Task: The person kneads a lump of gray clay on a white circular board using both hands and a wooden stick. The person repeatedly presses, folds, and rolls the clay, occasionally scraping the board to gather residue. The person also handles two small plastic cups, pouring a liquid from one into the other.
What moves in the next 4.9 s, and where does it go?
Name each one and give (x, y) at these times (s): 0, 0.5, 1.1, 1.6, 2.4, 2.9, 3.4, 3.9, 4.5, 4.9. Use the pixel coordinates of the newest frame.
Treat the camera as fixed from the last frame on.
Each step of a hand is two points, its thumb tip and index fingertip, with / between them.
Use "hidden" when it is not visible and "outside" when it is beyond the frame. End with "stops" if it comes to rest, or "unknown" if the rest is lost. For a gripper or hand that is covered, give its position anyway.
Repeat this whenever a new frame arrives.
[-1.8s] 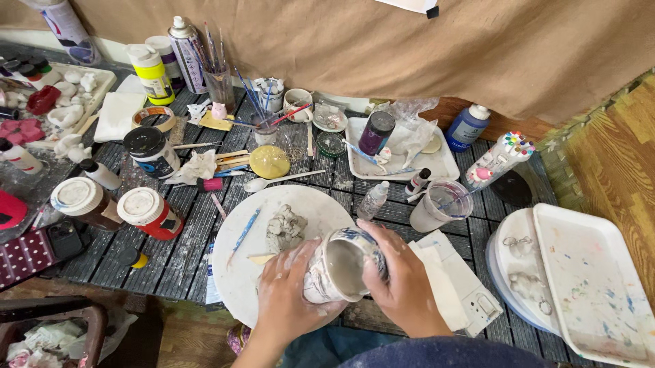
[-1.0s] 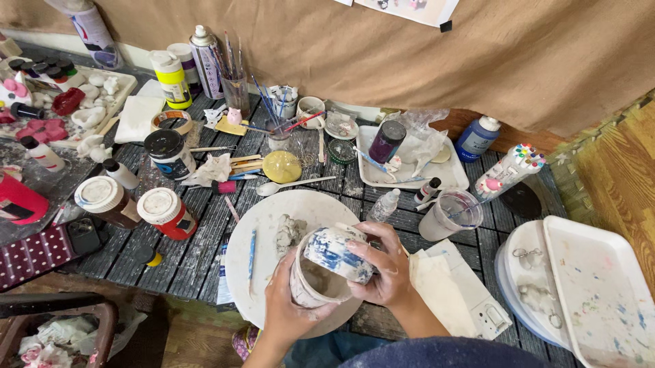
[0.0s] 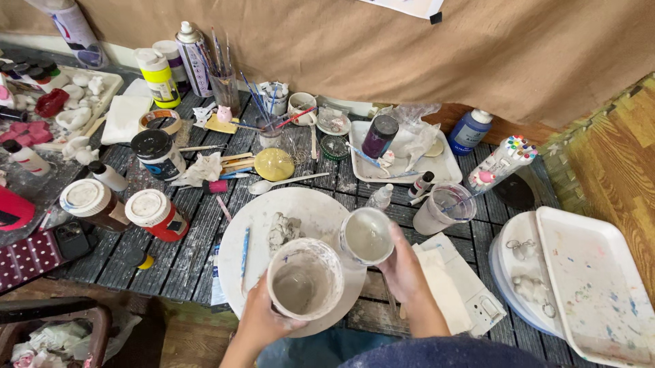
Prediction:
large paint-stained plastic cup: (304, 279) (291, 316) (264, 284) (250, 281) (227, 260) (232, 263) (265, 292) (288, 304) (305, 303) (310, 302)
small blue-and-white cup: (367, 237) (341, 278) (327, 288) (325, 286) (347, 259) (345, 221) (341, 229) stops
flat wooden stick: hidden (406, 279) (406, 279) (406, 279) (406, 279) (406, 279) (400, 275) (414, 279) (362, 289) (317, 297)
left hand: (312, 317)/(288, 261) (285, 291)/(277, 265) (287, 314)/(261, 276) (283, 309)/(258, 271) (268, 285)/(245, 257) (271, 287)/(250, 258) (278, 302)/(258, 268) (289, 300)/(267, 261) (299, 300)/(281, 267) (298, 298)/(282, 267)
right hand: (395, 226)/(372, 220) (357, 260)/(350, 254) (344, 269)/(336, 264) (339, 266)/(333, 260) (359, 243)/(355, 237) (356, 203)/(355, 196) (395, 296)/(405, 282) (462, 298)/(454, 290) (331, 322)/(313, 307) (340, 321)/(332, 303)

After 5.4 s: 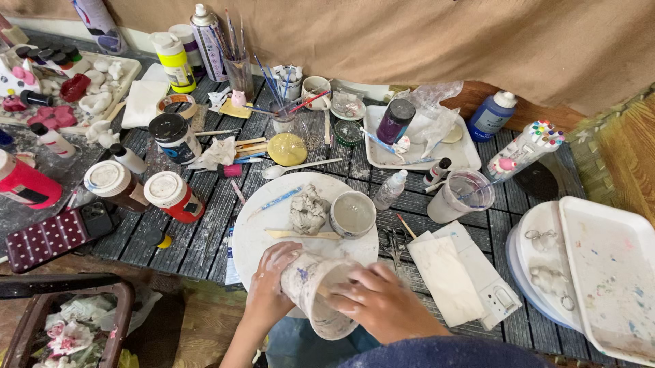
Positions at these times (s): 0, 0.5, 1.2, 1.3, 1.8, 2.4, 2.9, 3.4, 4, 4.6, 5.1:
large paint-stained plastic cup: (321, 291) (321, 286) (323, 278) (321, 283) (312, 285) (309, 280) (308, 269) (306, 267) (311, 269) stops
flat wooden stick: (323, 291) (327, 282) (332, 268) (337, 277) hidden hidden hidden hidden hidden hidden hidden
left hand: (311, 286)/(295, 254) (309, 285)/(299, 248) (308, 287)/(298, 245) (309, 285)/(299, 245) (310, 284)/(295, 243) (307, 283)/(291, 243) (306, 281)/(287, 239) stops
right hand: (349, 307)/(330, 297) (349, 312)/(336, 302) (366, 301)/(347, 280) (350, 300)/(333, 284) (332, 304)/(330, 287) (328, 289)/(317, 273) (323, 281)/(312, 266) (319, 279)/(315, 275) (329, 296)/(318, 287) (329, 276)/(318, 264) (320, 286)/(313, 280)

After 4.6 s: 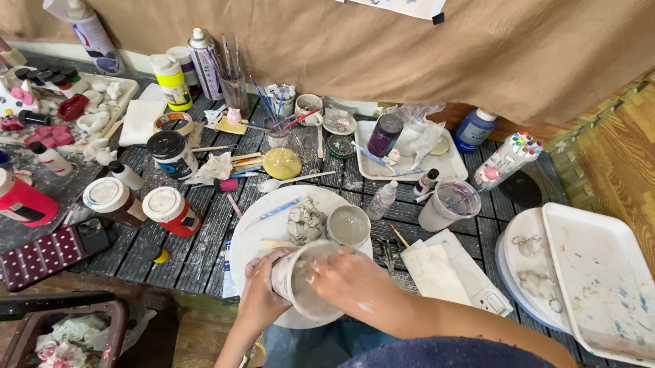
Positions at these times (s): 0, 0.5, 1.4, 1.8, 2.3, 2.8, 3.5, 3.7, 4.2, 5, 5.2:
flat wooden stick: hidden hidden hidden (302, 285) hidden hidden (314, 276) (311, 265) (318, 263) (322, 268) (322, 270)
right hand: (327, 285)/(316, 272) (318, 294)/(311, 289) (329, 300)/(321, 290) (322, 295)/(301, 289) (331, 295)/(322, 288) (322, 298)/(304, 289) (342, 297)/(331, 282) (345, 293)/(329, 274) (355, 291)/(335, 267) (355, 302)/(335, 274) (361, 302)/(341, 275)

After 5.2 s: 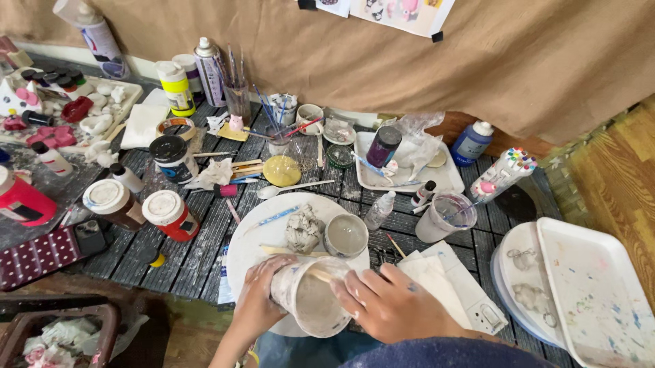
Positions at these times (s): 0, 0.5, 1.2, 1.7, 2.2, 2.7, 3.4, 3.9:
large paint-stained plastic cup: (311, 294) (317, 289) (316, 293) (311, 302) (304, 300) (304, 301) (304, 307) (301, 294)
flat wooden stick: (320, 275) (333, 285) (327, 273) (312, 287) (294, 301) (300, 278) (313, 287) (306, 282)
right hand: (358, 308)/(338, 280) (351, 303)/(336, 291) (360, 296)/(339, 277) (343, 304)/(319, 287) (303, 313)/(300, 298) (329, 296)/(318, 283) (326, 302)/(332, 286) (319, 296)/(325, 298)

